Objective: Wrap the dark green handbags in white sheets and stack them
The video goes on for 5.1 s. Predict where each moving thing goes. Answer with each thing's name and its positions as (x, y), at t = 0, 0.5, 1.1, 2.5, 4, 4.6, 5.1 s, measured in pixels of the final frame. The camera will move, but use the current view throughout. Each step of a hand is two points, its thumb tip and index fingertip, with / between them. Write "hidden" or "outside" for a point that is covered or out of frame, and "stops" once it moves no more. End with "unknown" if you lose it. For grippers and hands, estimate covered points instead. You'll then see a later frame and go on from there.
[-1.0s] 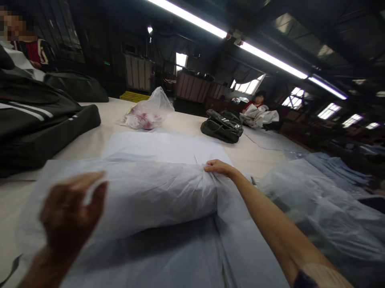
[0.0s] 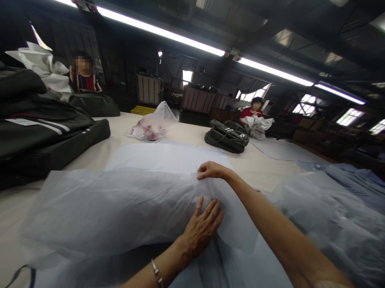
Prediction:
handbag wrapped in white sheet: (135, 210) (141, 205) (141, 207) (153, 203) (165, 197) (154, 206) (148, 209)
left hand: (217, 227)/(223, 213) (214, 208)/(210, 189) (210, 204)/(206, 186) (209, 204)/(206, 186) (208, 206)/(207, 188) (210, 208)/(207, 188) (212, 211)/(207, 189)
right hand: (199, 179)/(199, 176) (200, 180)/(202, 179) (262, 192)/(253, 182) (248, 173)/(243, 177) (251, 196)/(245, 192) (261, 203)/(250, 204) (219, 188)/(213, 185)

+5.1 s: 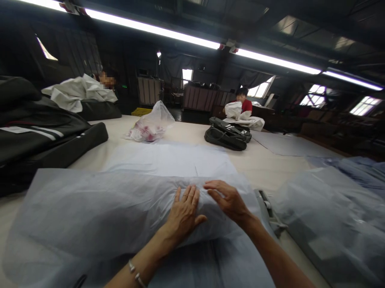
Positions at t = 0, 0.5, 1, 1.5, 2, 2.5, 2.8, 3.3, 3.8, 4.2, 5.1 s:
handbag wrapped in white sheet: (132, 216) (134, 210) (150, 211) (166, 209) (168, 209) (145, 207) (138, 208) (141, 212) (145, 213) (145, 214) (152, 216)
piece of clear tape: hidden hidden hidden hidden (285, 230) (289, 219) (214, 191) (198, 190) (199, 192) (201, 192) hidden
left hand: (206, 216)/(200, 191) (194, 201)/(193, 188) (191, 200)/(191, 187) (189, 200)/(188, 187) (188, 200)/(189, 187) (192, 202)/(191, 187) (194, 203)/(192, 187) (196, 205)/(193, 187) (197, 207)/(193, 189) (196, 207)/(193, 188) (122, 181)/(119, 172)
right hand: (210, 192)/(204, 188) (196, 184)/(193, 178) (280, 195)/(275, 196) (276, 215)/(278, 219) (288, 226)/(294, 234) (287, 213)/(292, 222) (211, 187)/(216, 188) (192, 186)/(191, 182) (190, 184)/(189, 181) (191, 178)/(184, 169) (170, 186)/(169, 178)

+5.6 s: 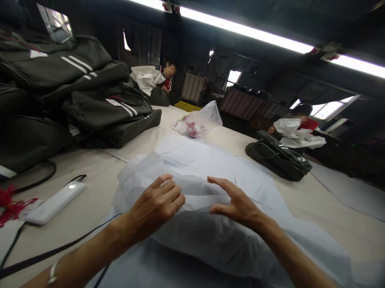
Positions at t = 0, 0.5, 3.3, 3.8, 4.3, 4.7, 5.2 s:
handbag wrapped in white sheet: (202, 224) (187, 215) hidden (216, 221) (203, 216) stops
piece of clear tape: hidden hidden hidden (326, 218) (205, 188) (205, 194) (205, 196)
left hand: (178, 196)/(176, 204) (173, 191)/(170, 186) unknown
right hand: (210, 212)/(208, 182) (199, 197)/(198, 193) unknown

